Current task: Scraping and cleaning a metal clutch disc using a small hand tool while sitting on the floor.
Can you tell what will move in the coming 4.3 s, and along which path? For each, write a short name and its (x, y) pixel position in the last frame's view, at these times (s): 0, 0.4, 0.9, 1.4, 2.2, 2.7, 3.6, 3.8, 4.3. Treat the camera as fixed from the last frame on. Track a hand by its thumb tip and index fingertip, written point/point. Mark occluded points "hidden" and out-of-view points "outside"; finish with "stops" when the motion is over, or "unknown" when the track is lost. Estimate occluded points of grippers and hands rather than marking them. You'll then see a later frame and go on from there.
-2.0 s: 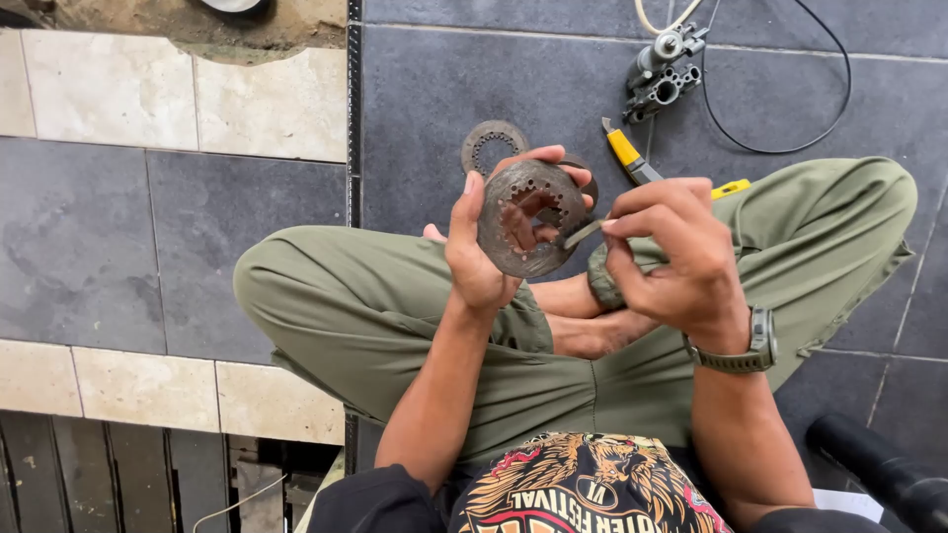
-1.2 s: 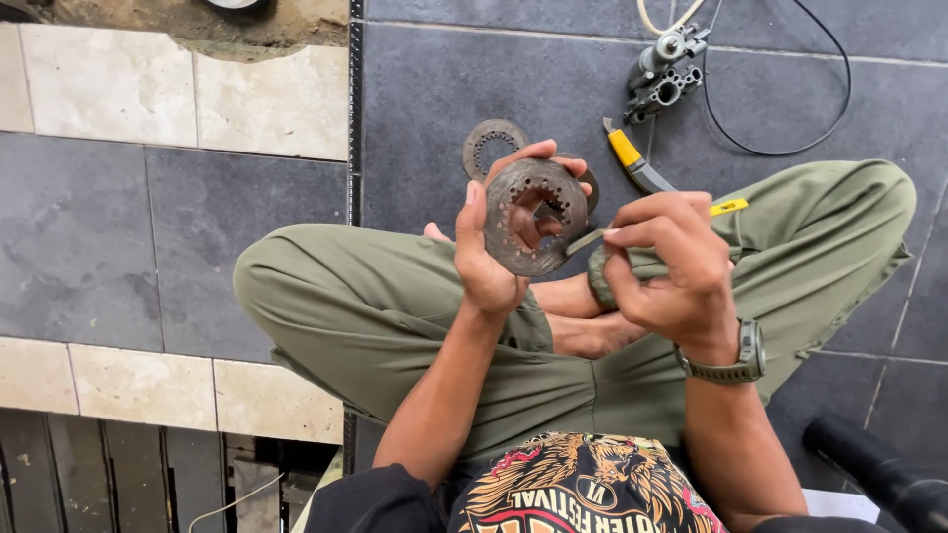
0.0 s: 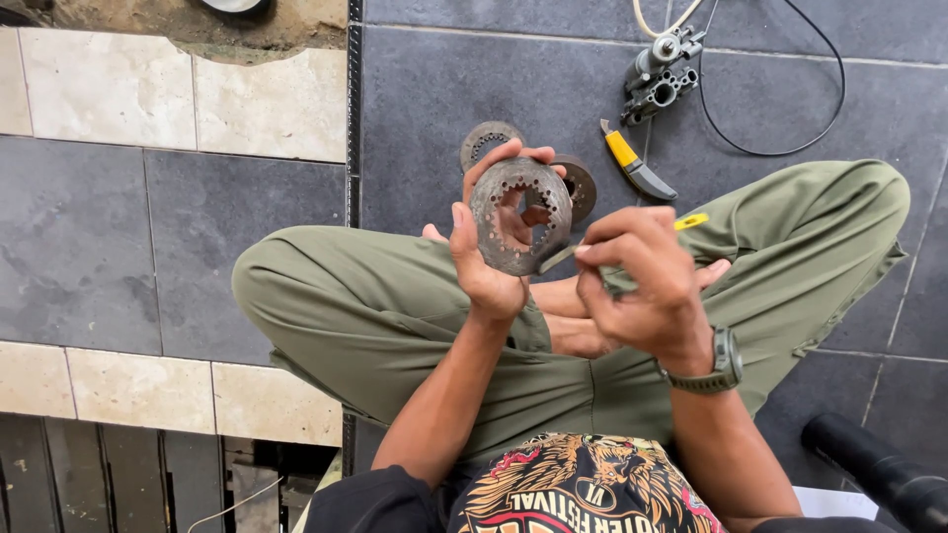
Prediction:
yellow-handled wire brush: (567, 253) (583, 237) (554, 264) (582, 239) (554, 267) (579, 244) (553, 271) (576, 237) (563, 252)
left hand: (456, 204)/(516, 141) (450, 210)/(509, 142) (451, 219)/(502, 149) (450, 223)/(502, 151) (451, 227)/(501, 153) (441, 229)/(498, 153) (443, 224)/(507, 152) stops
right hand: (583, 250)/(578, 260) (599, 234)/(596, 246) (566, 260)/(566, 268) (599, 239)/(595, 247) (568, 262)/(567, 270) (596, 243)/(588, 250) (571, 271)/(564, 281) (598, 244)/(586, 247) (583, 258)/(573, 258)

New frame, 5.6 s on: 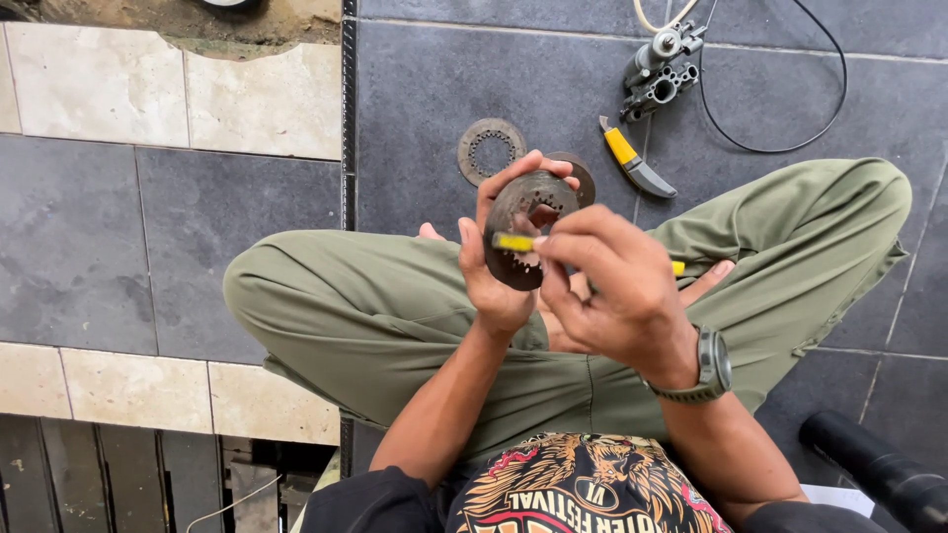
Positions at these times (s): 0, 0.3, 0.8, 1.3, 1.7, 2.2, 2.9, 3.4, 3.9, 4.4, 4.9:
toothed metal clutch disc: (529, 225) (526, 222) (518, 221) (512, 219) (509, 215) (507, 220) (523, 227) (532, 224) (568, 222) (573, 220) (549, 214)
yellow-handled wire brush: (526, 244) (529, 271) (515, 274) (510, 265) (525, 273) (543, 268) (584, 214) (594, 214) (612, 196) (596, 196) (617, 194)
left hand: (458, 221)/(534, 154) (451, 211)/(528, 146) (463, 205)/(516, 145) (451, 207)/(506, 146) (444, 200)/(502, 140) (430, 223)/(498, 150) (457, 219)/(521, 151) (468, 209)/(529, 150) (559, 216)/(576, 170) (566, 213)/(575, 162) (527, 199)/(543, 150)
right hand: (549, 248)/(540, 256) (548, 270)/(544, 283) (536, 272)/(527, 283) (528, 270)/(523, 274) (545, 275)/(537, 278) (566, 272)/(557, 277) (602, 225)/(590, 221) (613, 224)/(601, 223) (626, 207)/(617, 203) (611, 209)/(601, 203) (633, 207)/(621, 203)

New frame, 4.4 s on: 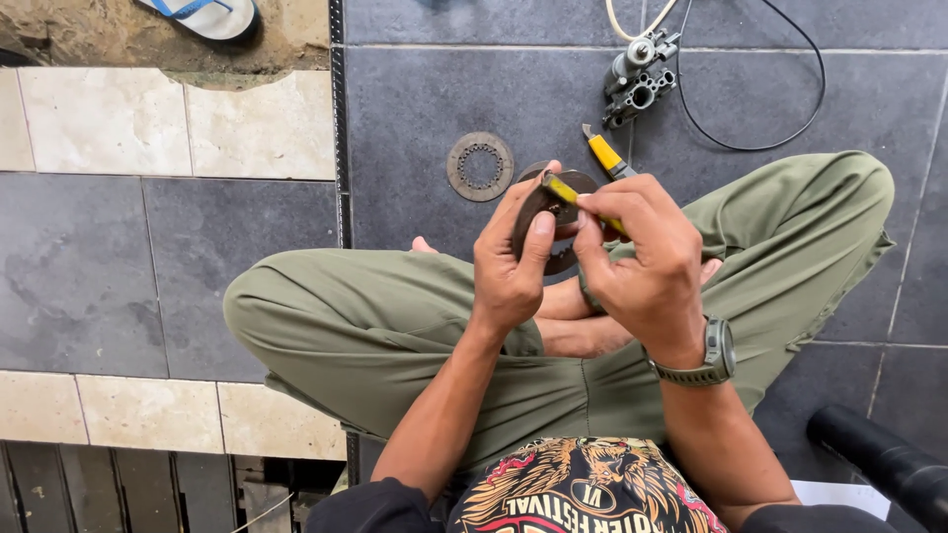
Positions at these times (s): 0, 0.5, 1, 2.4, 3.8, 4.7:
toothed metal clutch disc: (552, 222) (529, 217) (514, 210) (506, 203) (501, 203) (502, 210)
yellow-handled wire brush: (572, 197) (593, 194) (578, 208) (563, 226) (551, 239) (554, 239)
left hand: (546, 216)/(551, 166) (506, 204)/(519, 156) (489, 195)/(503, 151) (475, 195)/(478, 146) (471, 202)/(464, 154) (468, 200)/(472, 147)
right hand: (588, 209)/(577, 204) (610, 206)/(597, 202) (600, 219)/(588, 216) (584, 238)/(573, 234) (565, 248)/(556, 248) (569, 247)/(560, 245)

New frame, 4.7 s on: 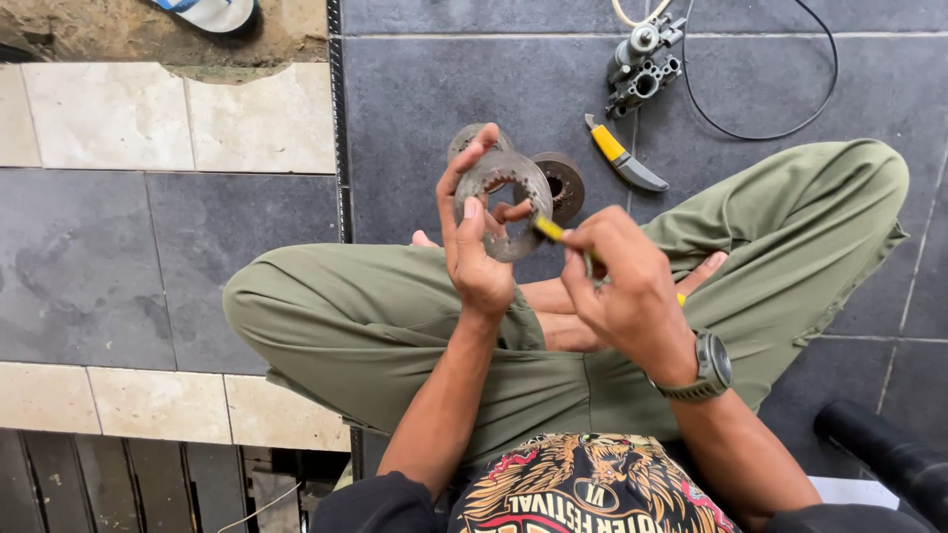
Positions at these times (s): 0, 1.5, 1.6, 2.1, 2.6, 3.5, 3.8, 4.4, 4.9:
toothed metal clutch disc: (504, 204) (501, 211) (502, 211) (504, 213) (507, 216) (517, 222) (514, 219) (534, 228) (542, 231)
yellow-handled wire brush: (557, 234) (548, 252) (563, 232) (558, 236) (557, 240) (566, 217) (569, 222) (573, 192) (566, 197)
left hand: (470, 194)/(473, 140) (460, 196)/(485, 144) (462, 195)/(486, 145) (463, 196)/(492, 146) (466, 198)/(498, 149) (478, 202)/(512, 154) (475, 199)/(504, 148) (506, 207)/(529, 153) (513, 211)/(534, 153)
right hand: (573, 242)/(563, 240) (565, 258)/(557, 259) (580, 244)/(570, 240) (576, 248)/(566, 246) (576, 251)/(565, 247) (580, 228)/(570, 224) (586, 234)/(576, 231) (587, 204)/(581, 202) (578, 211)/(571, 207)

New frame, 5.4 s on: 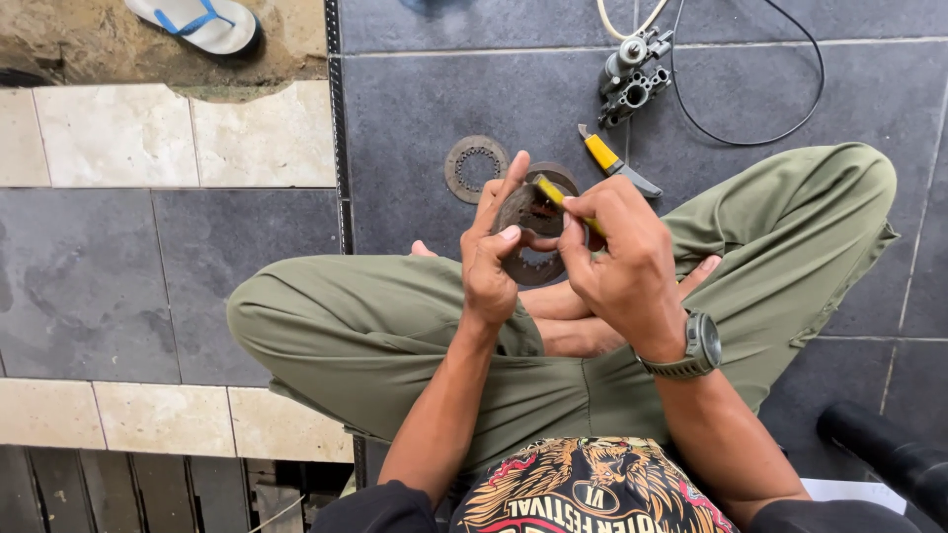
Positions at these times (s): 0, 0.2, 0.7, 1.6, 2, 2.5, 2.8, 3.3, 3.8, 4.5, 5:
toothed metal clutch disc: (533, 234) (538, 234) (547, 239) (521, 225) (546, 199) (457, 152) (449, 145) (451, 129) (455, 139) stops
toothed metal clutch disc: (551, 176) (551, 176) (551, 176) (551, 176) (551, 176) (551, 176) (551, 176) (551, 176) (551, 176) (547, 203) (557, 192)
yellow-handled wire brush: (560, 198) (543, 209) (551, 205) (587, 214) (611, 199) (642, 176) (582, 162) (586, 149) (580, 156) (584, 166) (611, 174)
left hand: (514, 227)/(517, 157) (522, 228)/(529, 155) (493, 207)/(546, 161) (468, 194)/(511, 143) (473, 187)/(526, 191) (406, 173)/(438, 158) (409, 147)/(416, 142) (428, 118)/(430, 122) (431, 128)/(423, 128) (439, 117)/(439, 115) (474, 155)/(535, 155)
right hand: (573, 211)/(565, 208) (557, 223)/(551, 218) (567, 213)/(555, 208) (595, 222)/(589, 209) (585, 212)/(611, 189) (601, 177)/(615, 166) (558, 180)/(569, 173) (568, 161)/(567, 150) (562, 169)/(569, 155) (568, 178)/(567, 173) (579, 160)/(581, 162)

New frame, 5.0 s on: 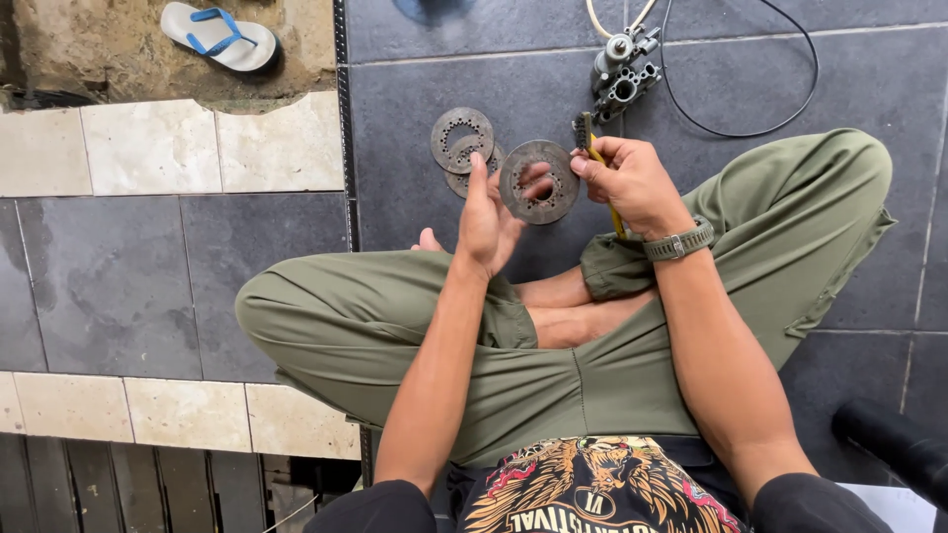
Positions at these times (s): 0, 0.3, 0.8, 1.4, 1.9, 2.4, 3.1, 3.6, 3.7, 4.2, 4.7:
toothed metal clutch disc: (538, 182) (531, 181) (498, 186) (505, 194) (509, 222) (494, 229) (507, 231) (508, 234) (508, 234) (544, 240) (550, 242)
yellow-handled wire brush: (601, 170) (609, 153) (575, 159) (573, 172) stops
yellow and grey utility knife: (590, 146) (590, 146) (590, 146) (590, 146) (568, 201) (534, 237) (544, 235) (535, 237) (535, 235) (574, 239) (581, 242)
left hand: (473, 156)/(533, 156) (474, 155)/(532, 137) (440, 169)/(492, 130) (446, 170)/(512, 136) (458, 203)/(513, 167) (447, 215)/(500, 172) (464, 210)/(521, 173) (468, 214)/(522, 180) (470, 213)/(524, 178) (503, 215)/(564, 186) (504, 213)/(567, 183)
right hand: (574, 159)/(577, 162) (579, 151)/(573, 141) (572, 171)/(581, 137) (599, 165)/(610, 145) (557, 207)/(559, 171) (507, 233)/(513, 213) (511, 225)/(522, 215) (510, 227)/(520, 226) (513, 226)/(523, 225) (548, 229)/(564, 232) (554, 231)/(575, 237)

